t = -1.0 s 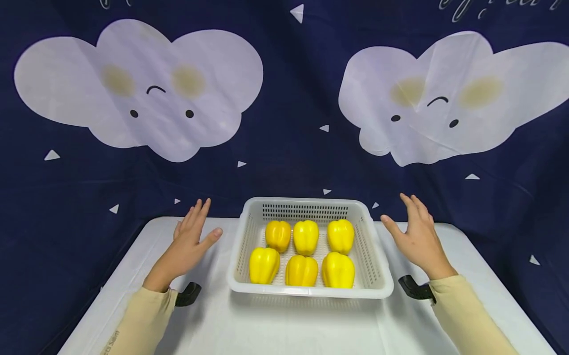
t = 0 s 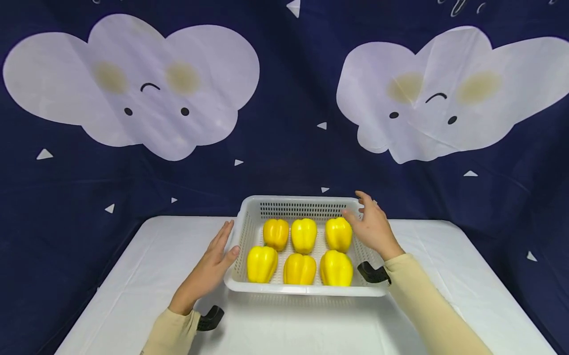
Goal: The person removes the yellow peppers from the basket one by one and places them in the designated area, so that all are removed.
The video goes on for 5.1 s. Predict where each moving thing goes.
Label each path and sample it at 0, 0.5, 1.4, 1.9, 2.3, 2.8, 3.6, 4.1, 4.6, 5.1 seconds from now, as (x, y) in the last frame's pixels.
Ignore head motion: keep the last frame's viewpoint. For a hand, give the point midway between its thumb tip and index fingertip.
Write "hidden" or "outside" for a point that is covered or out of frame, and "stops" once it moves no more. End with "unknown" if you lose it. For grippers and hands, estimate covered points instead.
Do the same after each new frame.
yellow bell pepper: (338, 234) (338, 234) (338, 234) (338, 234) (339, 231) (341, 222) (351, 216) (363, 216) (377, 214) (393, 214)
left hand: (236, 234) (241, 244) (246, 255) (246, 255) unknown
right hand: (352, 201) (335, 212) (331, 228) (333, 232) (334, 229) (336, 219) (352, 213) (365, 214) (380, 212) (395, 211)

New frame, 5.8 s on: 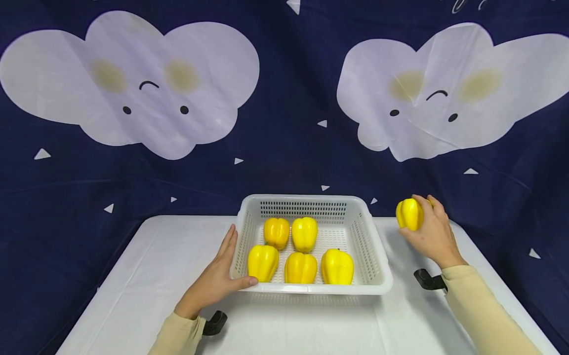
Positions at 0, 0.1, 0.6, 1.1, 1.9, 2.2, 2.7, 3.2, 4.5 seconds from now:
yellow bell pepper: (410, 215) (411, 216) (421, 219) (428, 222) (436, 226) (439, 227) (440, 228) stops
right hand: (411, 212) (413, 213) (421, 217) (427, 220) (435, 227) (439, 228) (442, 226) (441, 220) (387, 203)

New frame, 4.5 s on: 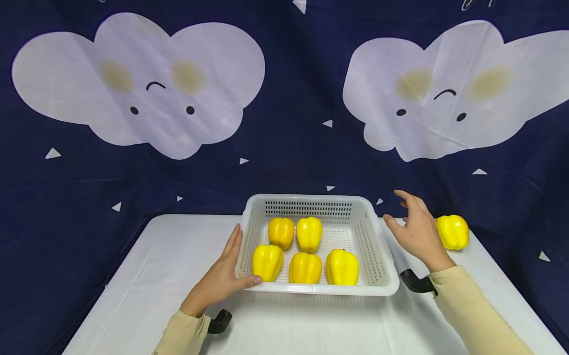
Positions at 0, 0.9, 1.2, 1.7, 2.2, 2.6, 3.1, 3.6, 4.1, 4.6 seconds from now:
right hand: (393, 204) (340, 202) (327, 205) (310, 213) (305, 220) (305, 224) (302, 230) stops

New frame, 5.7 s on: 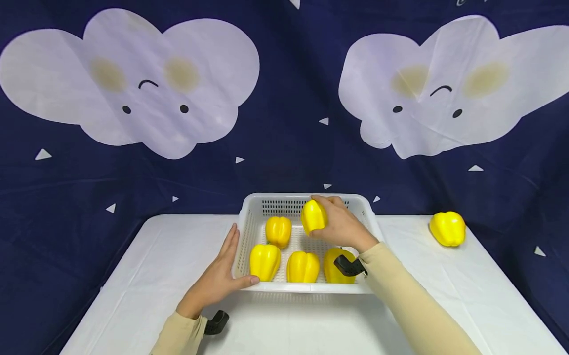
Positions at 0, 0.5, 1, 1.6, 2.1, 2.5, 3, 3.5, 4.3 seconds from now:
yellow bell pepper: (316, 217) (328, 215) (347, 210) (371, 207) (391, 206) (400, 209) (407, 214) (412, 217) (419, 219)
right hand: (312, 215) (326, 211) (346, 206) (372, 202) (392, 203) (401, 206) (407, 210) (410, 215) (419, 216)

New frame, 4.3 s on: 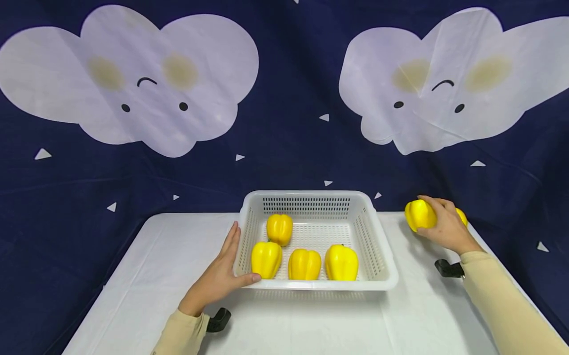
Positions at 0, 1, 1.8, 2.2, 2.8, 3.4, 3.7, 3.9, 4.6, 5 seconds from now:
right hand: (420, 212) (419, 220) (416, 221) (417, 220) (415, 208) (387, 203) (372, 204) (361, 203) (325, 202) (306, 204)

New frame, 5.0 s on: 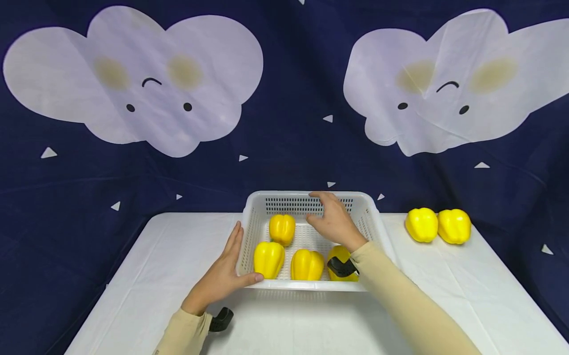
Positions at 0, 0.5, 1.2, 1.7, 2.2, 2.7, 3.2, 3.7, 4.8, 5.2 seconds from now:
orange-yellow bell pepper: (282, 229) (282, 229) (282, 229) (282, 229) (282, 229) (281, 229) (283, 227) (282, 220) (298, 212) (309, 212)
right hand: (309, 204) (292, 206) (282, 212) (279, 216) (274, 223) (274, 225) (276, 223) (276, 216) (294, 207) (306, 208)

